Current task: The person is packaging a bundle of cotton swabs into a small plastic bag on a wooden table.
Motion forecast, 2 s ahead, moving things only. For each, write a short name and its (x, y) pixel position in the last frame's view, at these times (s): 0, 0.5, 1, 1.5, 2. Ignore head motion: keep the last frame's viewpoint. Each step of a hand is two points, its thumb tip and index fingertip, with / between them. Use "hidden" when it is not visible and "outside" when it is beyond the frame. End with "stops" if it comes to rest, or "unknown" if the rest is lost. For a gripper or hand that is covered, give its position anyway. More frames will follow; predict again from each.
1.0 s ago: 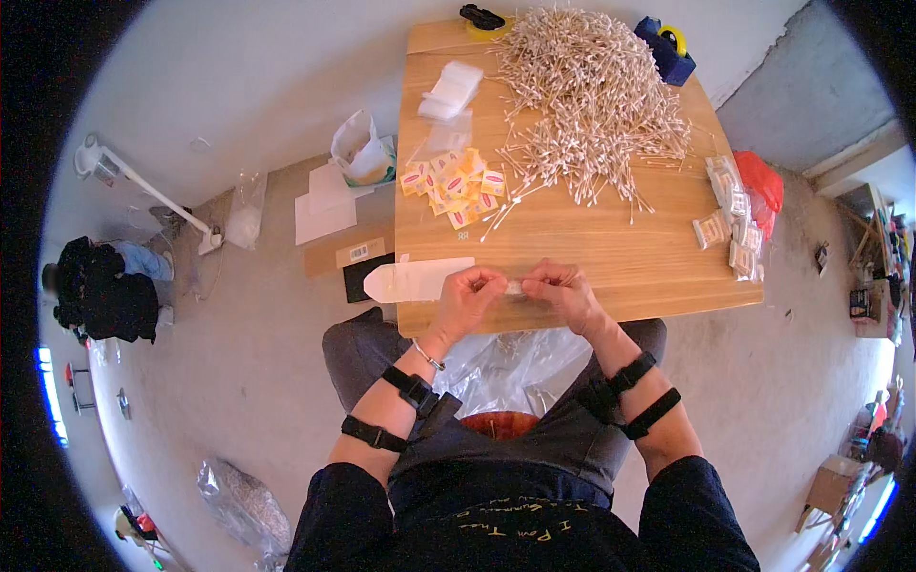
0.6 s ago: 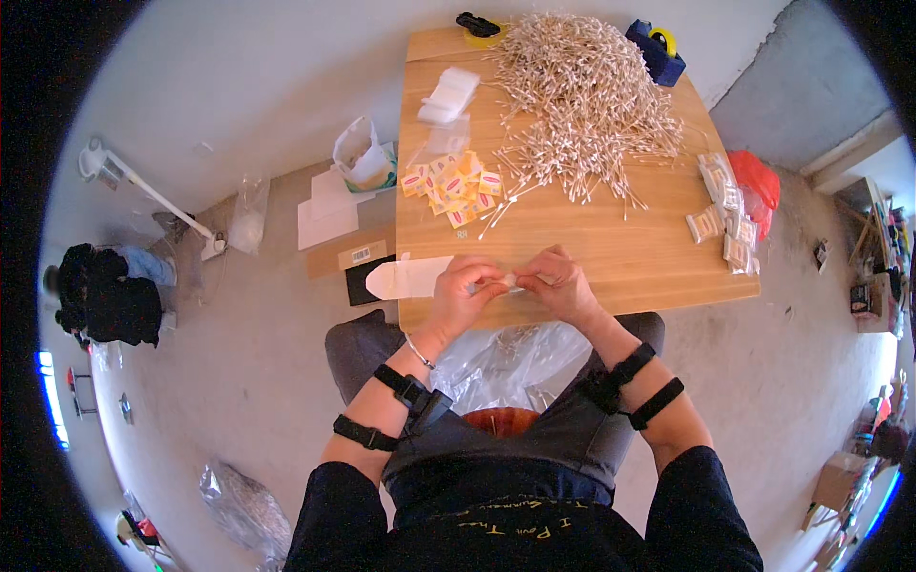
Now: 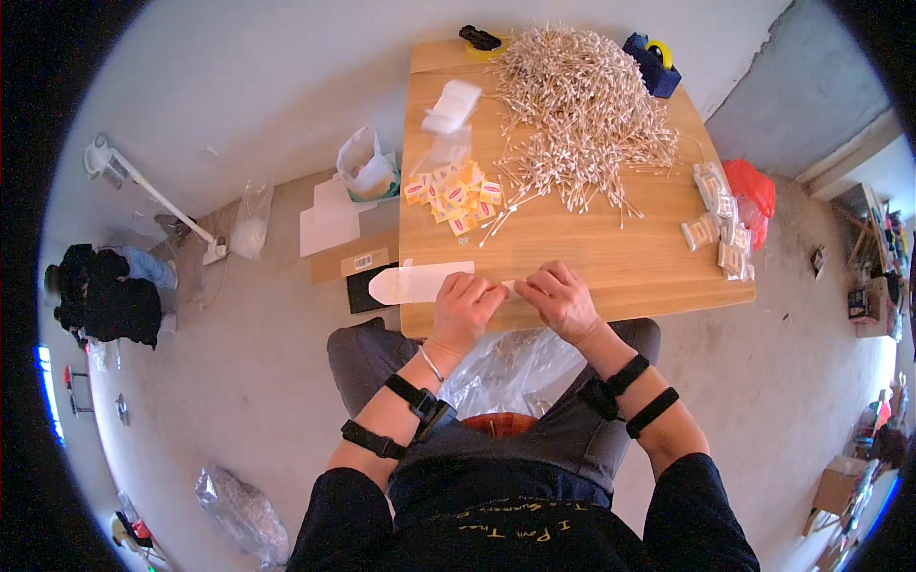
left hand: (498, 299)/(502, 294) (497, 305)/(506, 290) (502, 299)/(507, 288) (510, 288)/(506, 280) (506, 280)/(501, 282)
right hand: (534, 301)/(520, 285) (528, 302)/(520, 290) (529, 300)/(520, 284) (515, 291)/(514, 278) (518, 284)/(517, 282)

